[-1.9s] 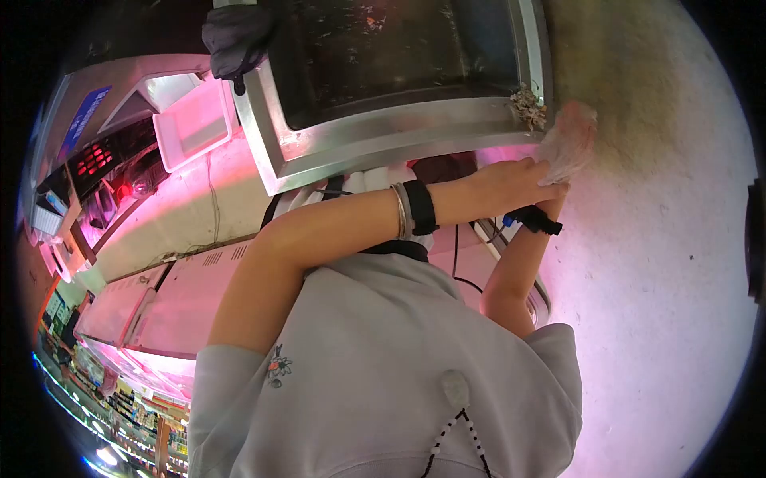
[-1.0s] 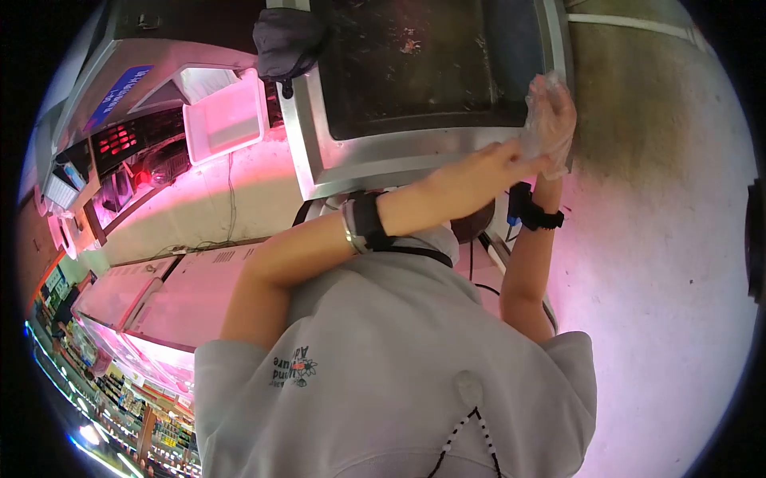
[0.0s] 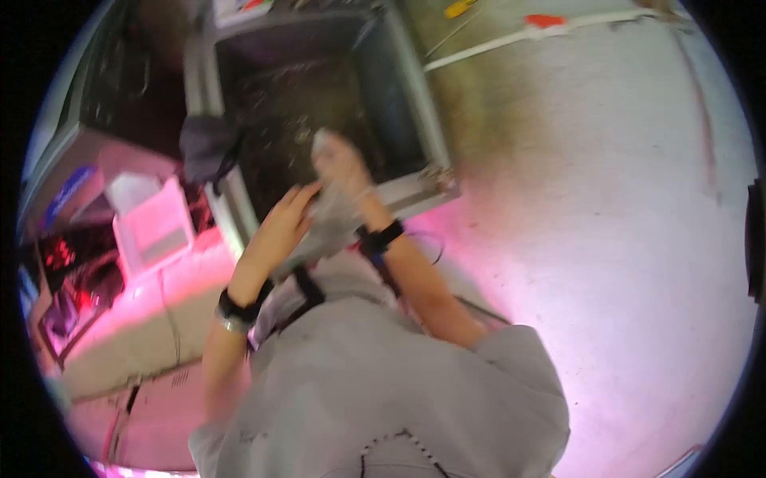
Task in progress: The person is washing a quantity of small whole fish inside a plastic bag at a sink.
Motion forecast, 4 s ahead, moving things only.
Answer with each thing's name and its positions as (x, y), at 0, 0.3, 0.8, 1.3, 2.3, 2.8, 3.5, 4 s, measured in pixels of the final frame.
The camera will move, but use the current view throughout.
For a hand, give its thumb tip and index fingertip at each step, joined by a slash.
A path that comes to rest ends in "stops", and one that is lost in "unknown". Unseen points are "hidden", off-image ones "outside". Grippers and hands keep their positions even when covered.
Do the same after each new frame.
clear plastic bag: (335, 191) (337, 180) (328, 163) (344, 165) (342, 171) (343, 172) (342, 173) (343, 166)
left hand: (307, 214)/(320, 180) (323, 205)/(338, 176) (322, 194)/(331, 164) (336, 198)/(344, 169) (332, 202)/(340, 174) stops
right hand: (320, 151)/(322, 140) (315, 157)/(315, 140) (310, 146)/(307, 133) (324, 148)/(326, 138) (323, 155)/(323, 146) (325, 156)/(324, 144) (326, 157)/(324, 148) (326, 151)/(327, 140)

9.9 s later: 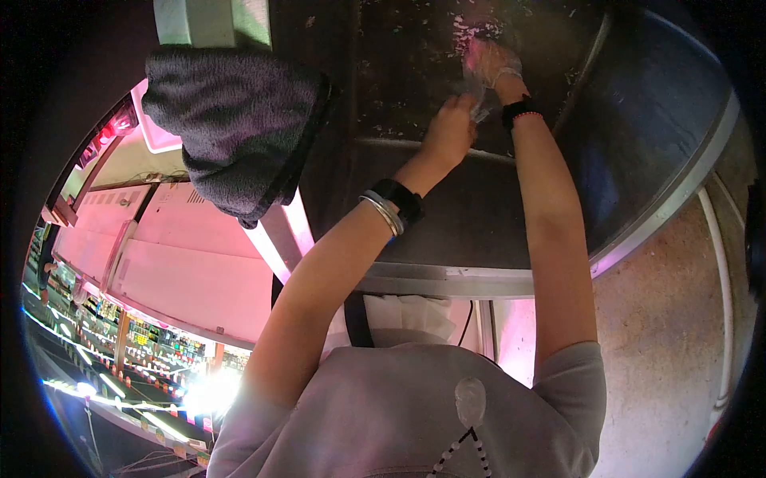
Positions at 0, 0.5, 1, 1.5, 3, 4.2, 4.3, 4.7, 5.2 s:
clear plastic bag: (485, 79) (486, 78) (491, 83) (490, 84) (484, 76) (538, 282) (529, 300) (513, 307) (510, 309)
left hand: (469, 120)/(471, 97) (468, 119)/(472, 100) (475, 123)/(477, 102) (472, 123)/(475, 102) (467, 121)/(466, 100) (474, 349)/(498, 346) (466, 359)/(489, 358) (456, 367)/(476, 369) (451, 364)/(471, 367)
right hand: (474, 49)/(480, 45) (469, 48)/(478, 46) (483, 58)/(480, 44) (478, 48)/(481, 47) (471, 43)/(479, 47) (542, 204)/(567, 169) (536, 229)/(562, 192) (526, 234)/(546, 204) (524, 238)/(552, 214)

